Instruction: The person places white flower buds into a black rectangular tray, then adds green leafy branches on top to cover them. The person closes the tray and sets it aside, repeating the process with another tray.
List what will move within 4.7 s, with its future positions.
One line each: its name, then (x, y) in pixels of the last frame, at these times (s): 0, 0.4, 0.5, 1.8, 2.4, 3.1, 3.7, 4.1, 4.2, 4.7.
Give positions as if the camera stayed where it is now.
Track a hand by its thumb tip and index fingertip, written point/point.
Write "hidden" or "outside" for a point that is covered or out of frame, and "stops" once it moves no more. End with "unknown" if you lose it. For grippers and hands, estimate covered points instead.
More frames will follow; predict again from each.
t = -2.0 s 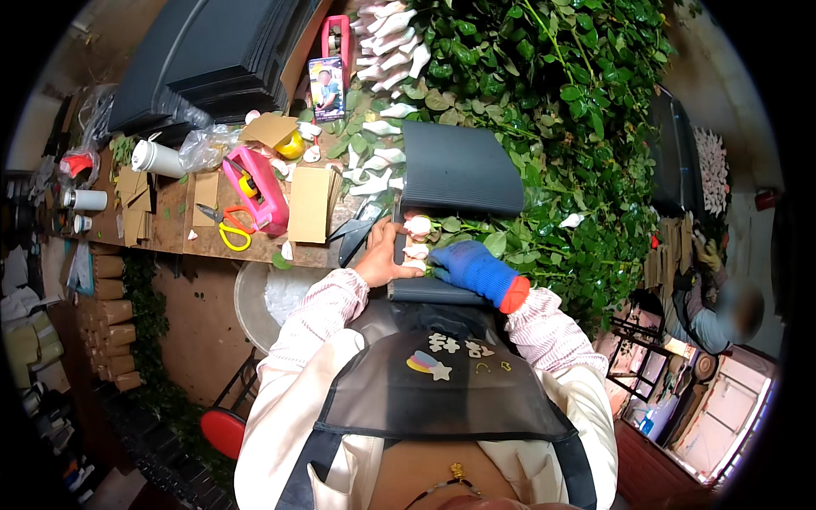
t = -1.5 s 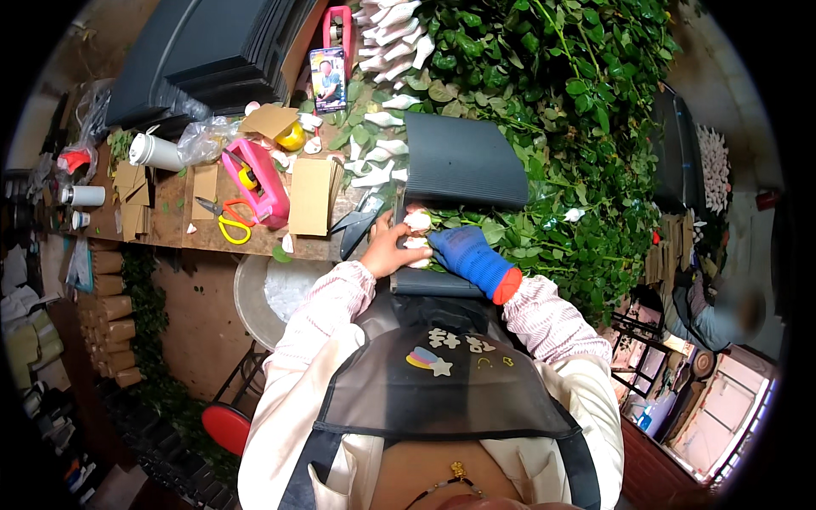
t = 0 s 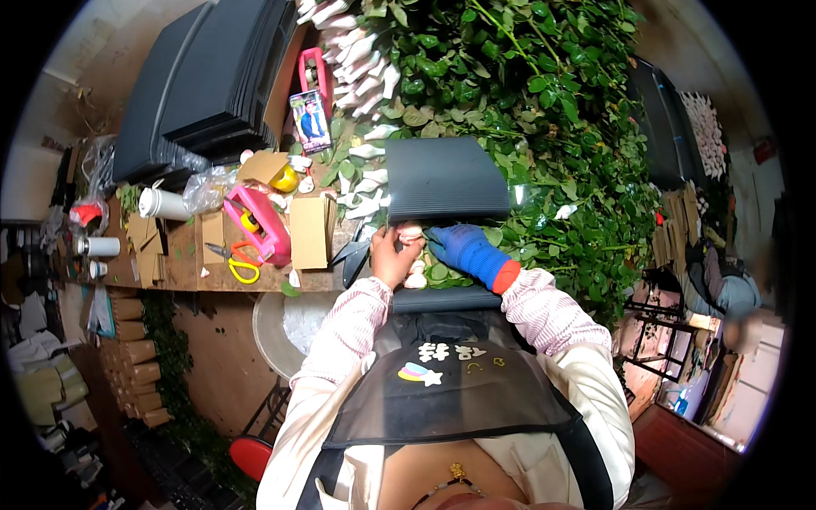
black corrugated wrapping sheet: (444, 212) (444, 212) (444, 212) (449, 259) (454, 251) (452, 211) (445, 251) (459, 241) (451, 246) (448, 243)
brown cardboard piece: (309, 232) (309, 232) (309, 232) (309, 232) (309, 232) (308, 232) (385, 244) (433, 253) (427, 254) (422, 264)
left hand: (420, 246)/(402, 229) (420, 249)/(406, 235) (419, 250)/(405, 236) (411, 247)/(406, 227) (439, 272)/(448, 231) (458, 265)/(469, 227) (447, 277)/(449, 242) (430, 272)/(436, 242) (409, 273)/(412, 237) (425, 279)/(435, 237)
right hand: (430, 245)/(431, 236) (439, 246)/(424, 227) (437, 248)/(423, 228) (501, 243)/(490, 221) (469, 300)/(450, 269) (330, 240)/(305, 228) (375, 244)/(363, 227) (442, 262)/(446, 263) (437, 262)/(445, 265) (430, 270)/(443, 264)

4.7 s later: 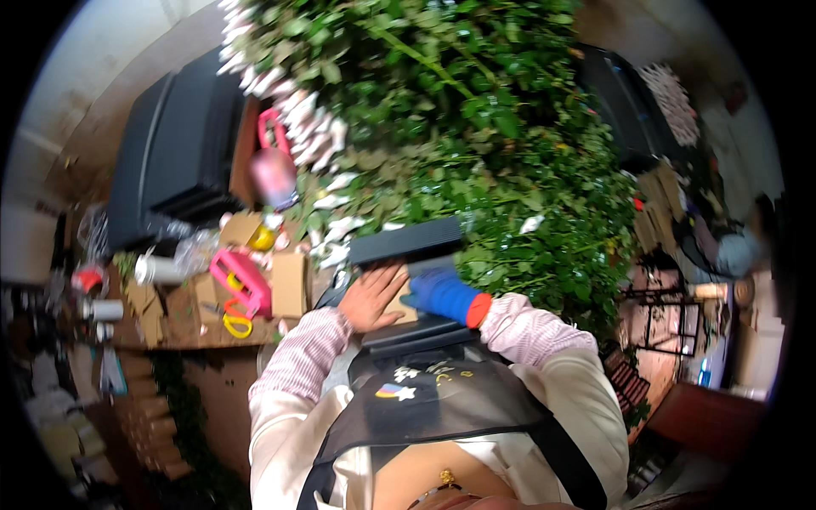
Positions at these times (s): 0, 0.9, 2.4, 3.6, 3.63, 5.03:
brown cardboard piece: (398, 300) (390, 283) stops
leafy rose with white-sleeved bud: hidden (578, 167) (474, 289) (478, 299) stops
leafy rose with white-sleeved bud: hidden hidden hidden (467, 206) (462, 204) (478, 287)
left hand: (401, 314)/(403, 274) (390, 313)/(396, 280) (396, 328)/(374, 272) (392, 329)/(397, 315) (391, 329)/(397, 314) (392, 327)/(393, 301)
right hand: (406, 304)/(420, 296) (558, 162)/(552, 152) (540, 277)/(528, 268) (483, 196)/(483, 187) (474, 193)/(474, 183) (483, 234)/(478, 227)

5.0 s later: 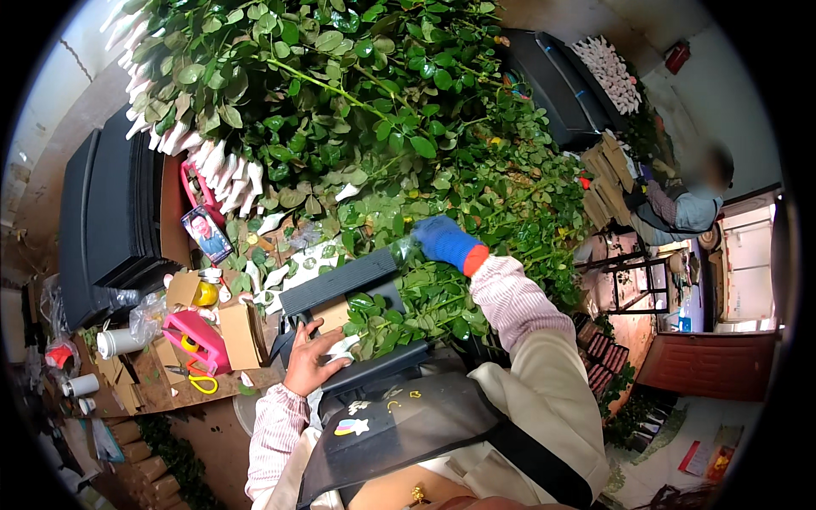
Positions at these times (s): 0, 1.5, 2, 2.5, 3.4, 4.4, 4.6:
leafy rose with white-sleeved bud: (411, 236) (403, 198) (406, 174) (427, 288) (419, 301) hidden hidden
pair of leafy roses with white-sleeved buds: hidden hidden hidden hidden (388, 227) (411, 211) (386, 215)
left hand: (347, 363)/(342, 338) (345, 349)/(343, 335) (349, 345)/(345, 331) (346, 345)/(323, 310) (339, 334)/(336, 326) stops
right hand: (423, 248)/(418, 241) (440, 188)/(431, 171) (479, 160)/(454, 135) (494, 269)/(474, 259) (404, 225)/(393, 216) (417, 224)/(411, 209) (387, 229)/(375, 214)

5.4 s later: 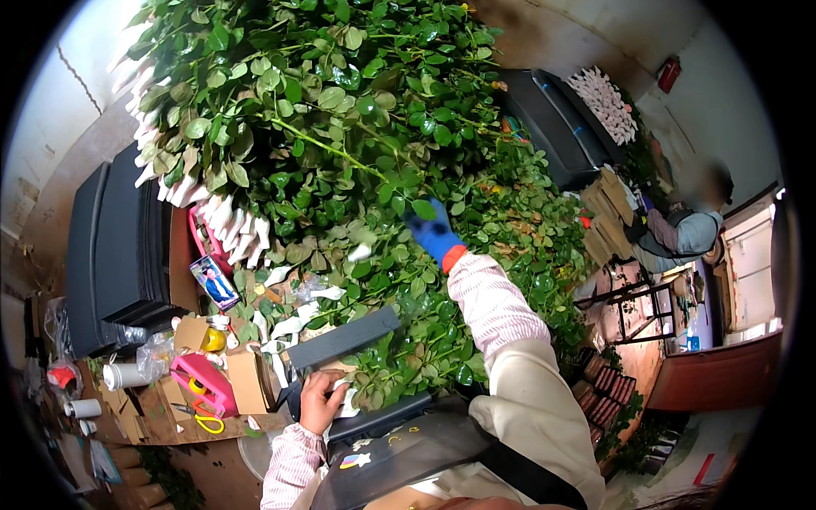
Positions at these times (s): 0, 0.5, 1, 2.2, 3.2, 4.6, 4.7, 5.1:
leafy rose with white-sleeved bud: (383, 245) (369, 269) (343, 256) (401, 359) (401, 359) hidden hidden hidden
leafy rose with white-sleeved bud: (329, 148) (329, 148) (329, 148) (272, 146) (361, 138) (423, 173) (438, 253) (410, 345)
left hand: (345, 387)/(340, 378) (348, 389)/(343, 382) (347, 390)/(343, 382) (351, 385)/(341, 365) (355, 383)/(342, 360) (350, 385)/(335, 362) stops
right hand: (407, 212)/(406, 206) (393, 288)/(377, 271) (382, 242)/(375, 232) (335, 180)/(331, 162) (443, 167)/(429, 143) (531, 190)/(508, 170) (538, 250)/(513, 234) (473, 320)/(443, 295)

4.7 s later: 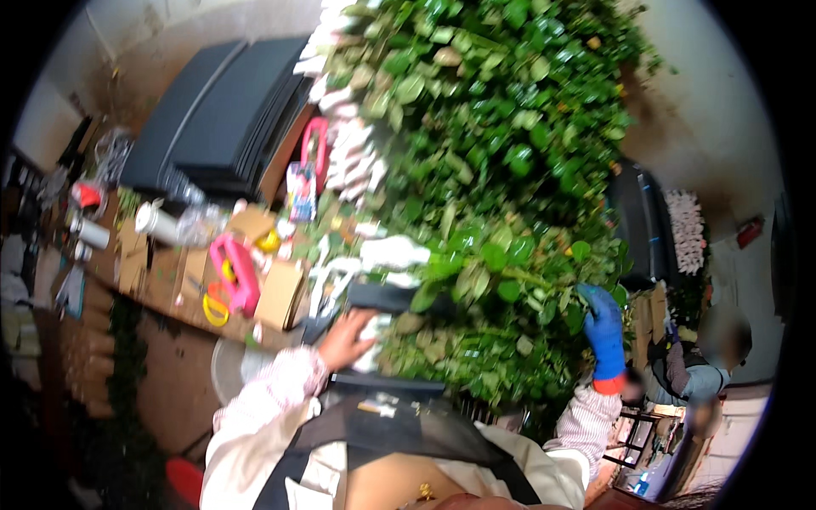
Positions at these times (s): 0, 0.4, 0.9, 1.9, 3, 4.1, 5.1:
leafy rose with white-sleeved bud: (510, 273) (451, 334) (465, 321) (468, 325) (456, 344) (453, 333) (453, 333)
left hand: (375, 342)/(376, 314) (373, 342)/(376, 313) (383, 332)/(376, 318) (368, 317)/(355, 325) (342, 340)/(330, 336) (351, 359)/(350, 358) (372, 367)/(360, 318)
right hand: (588, 313)/(577, 290) (513, 341)/(506, 305) (405, 328)/(410, 312) (406, 332)/(411, 311) (386, 346)/(388, 309) (384, 355)/(386, 351) (386, 356)/(395, 348)

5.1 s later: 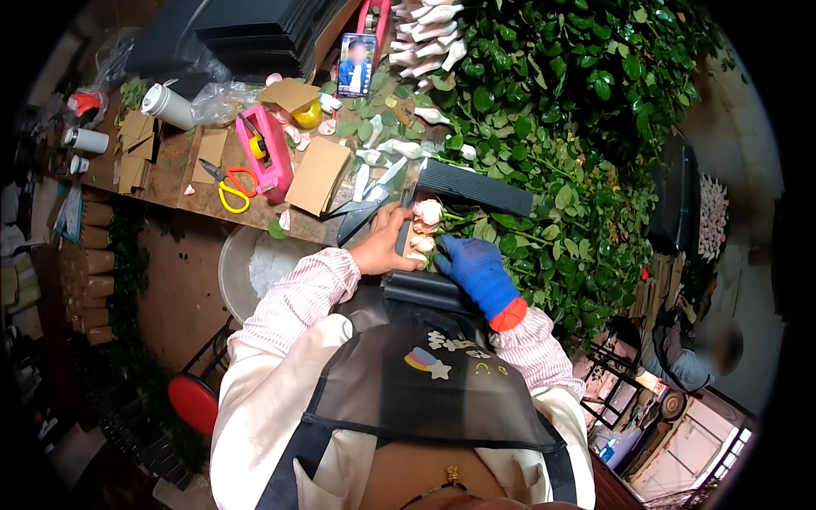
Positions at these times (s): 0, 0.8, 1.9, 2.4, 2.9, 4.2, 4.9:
left hand: (418, 268)/(410, 211) (425, 254)/(417, 217) (427, 222)/(418, 200) (421, 227)/(416, 210) (423, 230)/(413, 216) (419, 219)/(420, 202) (443, 260)/(462, 216)
right hand: (438, 257)/(447, 249) (436, 240)/(447, 232) (437, 229)/(450, 224) (442, 215)/(453, 221) (437, 220)/(441, 220) (479, 298)/(477, 273) (449, 271)/(456, 252)

